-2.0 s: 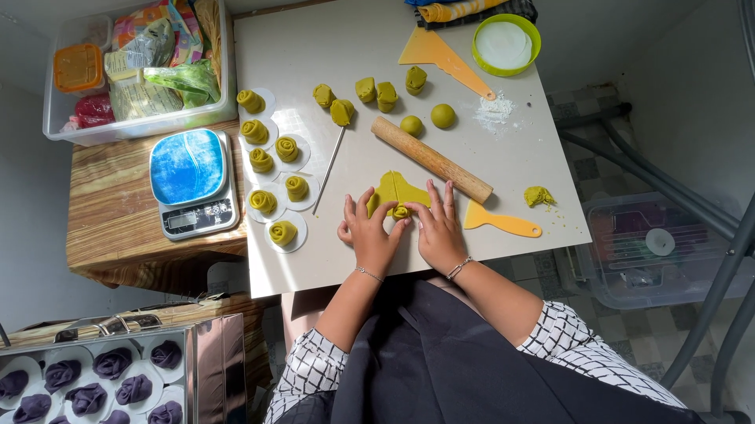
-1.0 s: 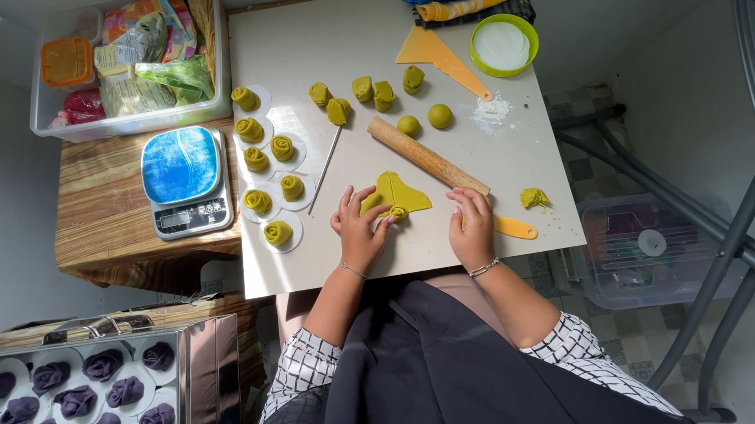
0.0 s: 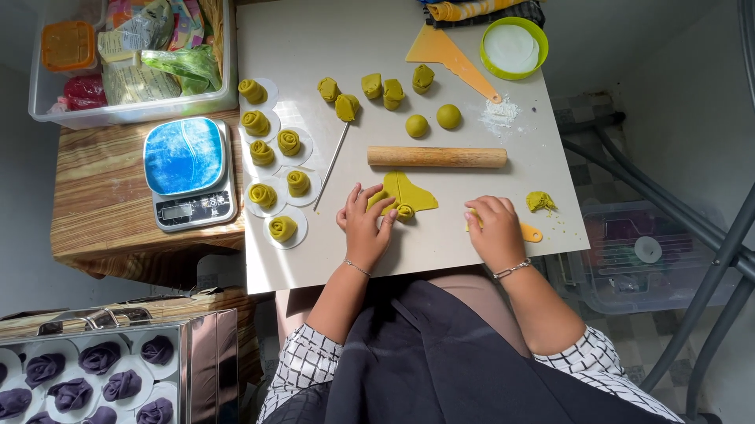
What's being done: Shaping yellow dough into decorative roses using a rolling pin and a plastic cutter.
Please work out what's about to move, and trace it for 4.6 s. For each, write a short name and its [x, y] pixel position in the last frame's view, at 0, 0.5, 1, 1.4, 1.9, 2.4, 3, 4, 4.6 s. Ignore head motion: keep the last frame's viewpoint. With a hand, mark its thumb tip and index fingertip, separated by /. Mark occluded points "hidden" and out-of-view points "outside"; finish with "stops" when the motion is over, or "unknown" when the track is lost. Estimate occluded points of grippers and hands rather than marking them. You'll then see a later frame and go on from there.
wooden rolling pin: [436, 157] [436, 157] [436, 157] [436, 157] [436, 157] [428, 147] stops
small orange plastic cutter: [505, 226] [502, 227] [481, 216] [462, 209] [449, 204] [433, 188] [413, 180] [485, 206] [485, 206]
left hand: [394, 209]/[394, 202] [388, 184]/[391, 180] [384, 173]/[388, 161] [389, 185]/[389, 164] [393, 189]/[386, 167] [392, 190]/[387, 170] [402, 189]/[399, 162] [400, 194]/[401, 190] [403, 191]/[403, 186]
right hand: [469, 216]/[467, 207] [515, 236]/[518, 222] [498, 219]/[488, 207] [474, 211]/[469, 204] [461, 204]/[454, 199] [441, 185]/[437, 181] [427, 175]/[422, 178] [417, 197]/[413, 182] [420, 212]/[422, 199]

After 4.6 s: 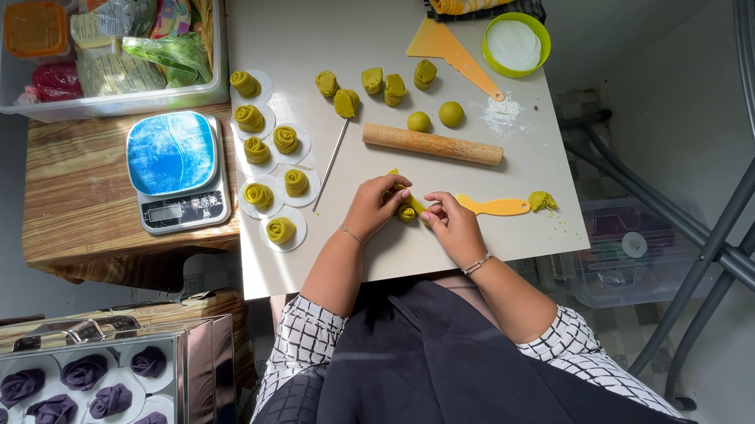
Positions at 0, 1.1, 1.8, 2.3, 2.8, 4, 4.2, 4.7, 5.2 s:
left hand: [409, 193]/[410, 187] [412, 191]/[417, 172] [402, 214]/[407, 194] [404, 218]/[401, 197] [403, 217]/[396, 205] [394, 207]/[391, 209] [397, 206]/[392, 211] stops
right hand: [426, 214]/[428, 200] [425, 214]/[424, 209] [418, 222]/[425, 210] [413, 225]/[422, 225] [407, 230]/[413, 231] [403, 221]/[413, 202] stops

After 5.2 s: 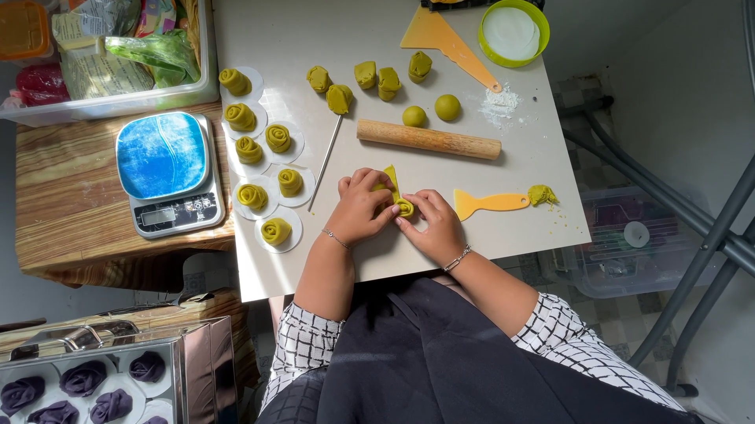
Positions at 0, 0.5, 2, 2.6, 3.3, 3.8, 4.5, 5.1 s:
left hand: [398, 208]/[390, 210] [392, 209]/[388, 209] [386, 223]/[390, 223] [405, 232]/[388, 210] [427, 237]/[401, 220] [427, 240]/[399, 218] [393, 224]/[385, 205] [401, 217]/[393, 207]
right hand: [399, 219]/[404, 197] [398, 215]/[406, 195] [401, 214]/[407, 199] [403, 213]/[408, 197] [410, 216]/[410, 201] [431, 209]/[414, 200] [421, 219]/[415, 198] [410, 220]/[412, 201]

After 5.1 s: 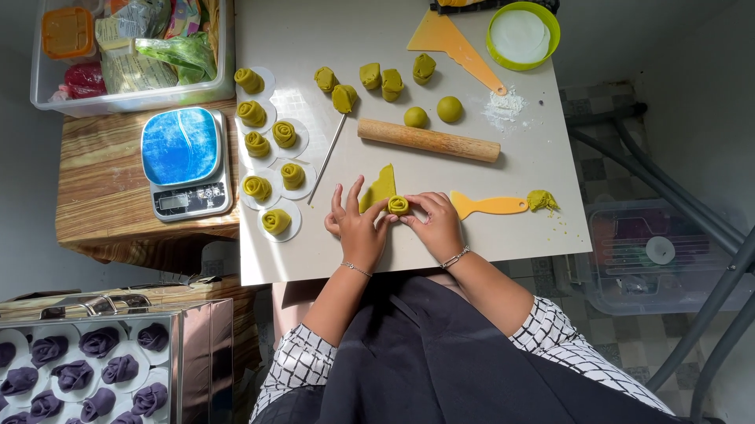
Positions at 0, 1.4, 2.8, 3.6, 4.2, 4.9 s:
left hand: [394, 214]/[387, 204] [374, 205]/[362, 186] [374, 205]/[360, 186] [380, 202]/[374, 198] [379, 198]/[377, 195] [382, 208]/[375, 200]
right hand: [403, 218]/[406, 199] [384, 169]/[389, 169] [378, 186]/[379, 183] [379, 190]/[383, 192] [380, 187]/[379, 185] [382, 183]/[381, 177]

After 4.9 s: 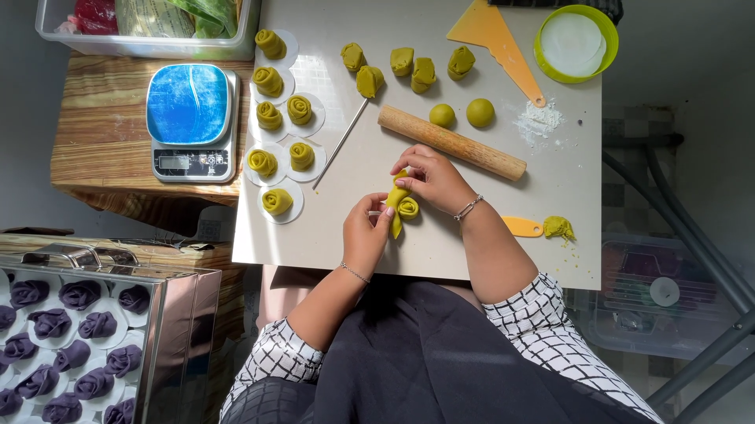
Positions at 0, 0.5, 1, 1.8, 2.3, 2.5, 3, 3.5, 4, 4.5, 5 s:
left hand: [389, 208]/[384, 198] [397, 219]/[383, 194] [402, 223]/[384, 191] [408, 223]/[386, 191] [409, 223]/[387, 193] [409, 223]/[388, 194] [408, 224]/[388, 194] [405, 227]/[387, 194] [399, 221]/[398, 201] [411, 224]/[405, 196] [417, 223]/[413, 194]
right hand: [395, 182]/[395, 175] [406, 196]/[401, 193] [409, 194]/[412, 192] [421, 203]/[429, 202] [422, 201]/[433, 206] [423, 205]/[432, 209] [424, 211]/[431, 215] [425, 217]/[430, 218] [427, 219]/[428, 221] stops

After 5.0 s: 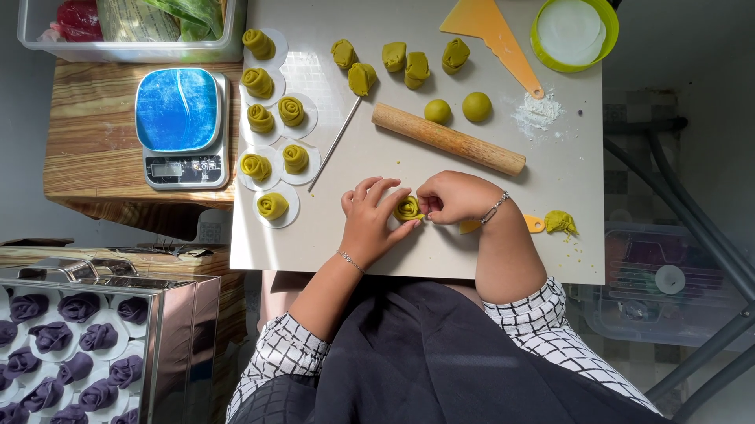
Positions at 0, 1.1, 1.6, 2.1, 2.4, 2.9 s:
left hand: [413, 222]/[409, 193] [419, 208]/[413, 196] [422, 227]/[400, 185] [413, 219]/[400, 194] stops
right hand: [430, 219]/[430, 216] [430, 190]/[431, 190] [432, 201]/[426, 195] [418, 214]/[429, 202] [416, 209]/[427, 196] [412, 206]/[425, 193]

